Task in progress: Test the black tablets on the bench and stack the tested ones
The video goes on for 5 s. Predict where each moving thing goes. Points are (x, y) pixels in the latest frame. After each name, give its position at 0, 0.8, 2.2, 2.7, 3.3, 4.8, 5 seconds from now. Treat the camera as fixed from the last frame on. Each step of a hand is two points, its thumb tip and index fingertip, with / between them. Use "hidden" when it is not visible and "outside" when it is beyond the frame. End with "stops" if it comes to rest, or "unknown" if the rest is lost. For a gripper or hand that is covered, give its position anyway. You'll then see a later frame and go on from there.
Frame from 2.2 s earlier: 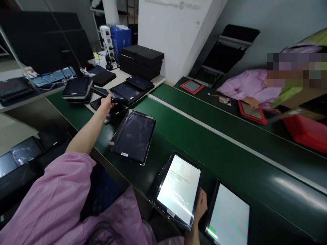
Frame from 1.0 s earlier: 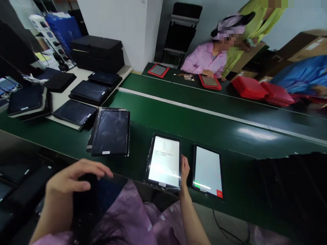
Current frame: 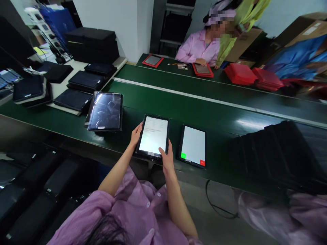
left hand: (142, 125)/(144, 122) (145, 114)/(146, 120) (140, 124)/(144, 124) (139, 133)/(142, 132) (136, 131)/(142, 130) (139, 130)/(142, 130) (140, 130)/(142, 130)
right hand: (160, 147)/(167, 139) (141, 149)/(140, 138) (162, 140)/(164, 132) (160, 136)/(160, 130) (162, 137)/(160, 132) (170, 131)/(171, 126) (172, 131)/(170, 128)

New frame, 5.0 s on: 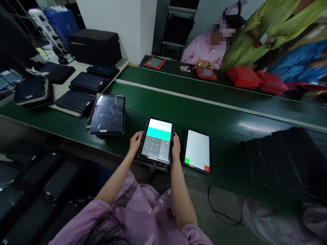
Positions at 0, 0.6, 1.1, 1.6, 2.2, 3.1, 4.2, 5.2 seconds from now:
black tablet: (157, 140) (157, 141) (157, 142) (157, 141) (156, 141) (157, 141) (158, 141) (205, 149)
left hand: (142, 133)/(145, 133) (142, 133)/(146, 134) (143, 134)/(145, 134) (143, 134)/(145, 133) (143, 134)/(146, 134) (144, 134)/(145, 135) (145, 134)/(145, 135) (169, 132)/(168, 128)
right hand: (175, 135)/(173, 131) (169, 128)/(174, 122) (172, 129)/(174, 124) (173, 131)/(174, 125) (171, 129)/(168, 126) (171, 132)/(169, 127) (174, 138)/(175, 132) (218, 148)/(217, 149)

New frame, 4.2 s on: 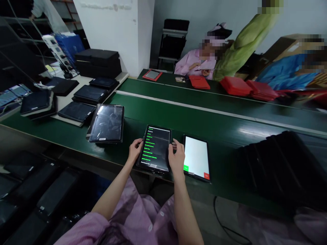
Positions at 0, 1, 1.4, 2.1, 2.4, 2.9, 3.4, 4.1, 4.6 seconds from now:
black tablet: (156, 148) (203, 155) (197, 155) stops
left hand: (143, 142)/(144, 142) (167, 139)/(165, 135) (169, 137)/(167, 133) (169, 136)/(167, 133) (147, 133)/(147, 132) (138, 144)/(143, 147) (138, 144)/(143, 147) (139, 146)/(143, 147) (136, 142)/(143, 144)
right hand: (171, 145)/(173, 139) (215, 155)/(215, 155) (208, 154)/(207, 153) (209, 156)/(209, 154) (210, 157)/(210, 156) (209, 158)/(209, 155) (208, 156)/(208, 152) (211, 151)/(209, 152) (156, 166)/(153, 156)

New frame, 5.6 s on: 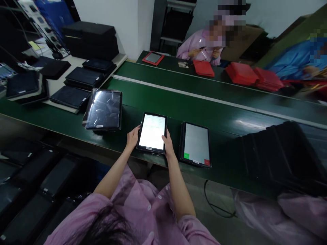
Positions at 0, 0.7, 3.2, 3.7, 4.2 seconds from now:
black tablet: (153, 133) (153, 133) (62, 73) (82, 72) (85, 69)
left hand: (137, 127)/(142, 128) (138, 128)/(141, 126) (52, 75)/(47, 76) (82, 72)/(72, 71) (83, 69)/(73, 70)
right hand: (162, 135)/(166, 127) (164, 135)/(168, 128) (130, 116)/(130, 108) (127, 113)/(126, 106) (127, 112)/(126, 105)

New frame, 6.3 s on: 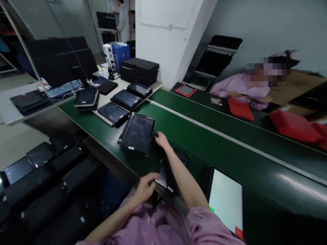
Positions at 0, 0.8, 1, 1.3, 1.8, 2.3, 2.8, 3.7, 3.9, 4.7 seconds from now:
black tablet: (226, 202) (226, 202) (226, 202) (226, 202) (246, 212) (252, 216) stops
left hand: (156, 184)/(162, 179) (165, 159)/(167, 159) (164, 160)/(167, 159) (164, 160)/(166, 160) (164, 159)/(166, 161) (163, 159)/(166, 161) (164, 159)/(166, 162) (164, 160)/(167, 162) stops
right hand: (160, 138)/(160, 133) (185, 167)/(192, 161) (185, 166)/(191, 161) (195, 173)/(198, 168) (211, 180)/(216, 176) (183, 176)/(195, 165) (186, 177)/(193, 169) (175, 184)/(189, 172) (175, 183)/(189, 172) (182, 182)/(189, 174)

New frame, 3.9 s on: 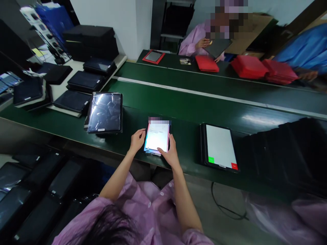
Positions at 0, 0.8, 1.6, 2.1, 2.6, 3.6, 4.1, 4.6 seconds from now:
right hand: (158, 147)/(169, 133) (164, 144)/(170, 135) (168, 137)/(168, 130) (167, 136)/(164, 130) (168, 135)/(163, 133) (170, 135)/(165, 133) (168, 135)/(164, 133) (171, 126)/(173, 120)

